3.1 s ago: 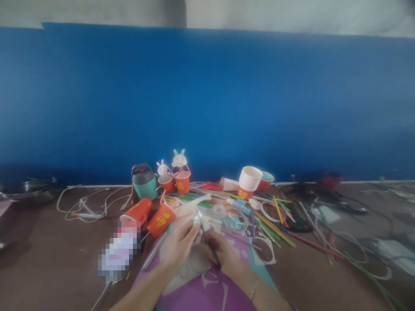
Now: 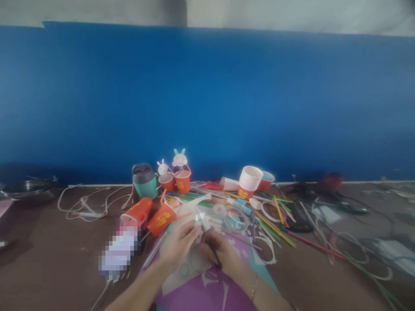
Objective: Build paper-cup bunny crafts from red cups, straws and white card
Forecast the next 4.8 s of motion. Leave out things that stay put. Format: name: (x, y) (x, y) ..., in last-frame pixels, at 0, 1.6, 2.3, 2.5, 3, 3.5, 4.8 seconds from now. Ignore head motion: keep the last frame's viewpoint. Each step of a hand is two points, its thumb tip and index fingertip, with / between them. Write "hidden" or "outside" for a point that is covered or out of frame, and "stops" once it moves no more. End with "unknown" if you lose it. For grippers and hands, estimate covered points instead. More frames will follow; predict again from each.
black-handled scissors: (207, 238) (207, 242) (228, 227) (225, 231) (222, 228) (218, 241) (213, 275)
white card sheet with drawn circles: (185, 267) (185, 267) (185, 267) (189, 267) (191, 266) (190, 236) (190, 242)
right hand: (198, 245)/(205, 249) (198, 251)/(204, 252) (223, 237)/(221, 230) (233, 241)/(227, 238) (229, 237)/(222, 233) (213, 242)/(212, 239) (197, 270)/(208, 289)

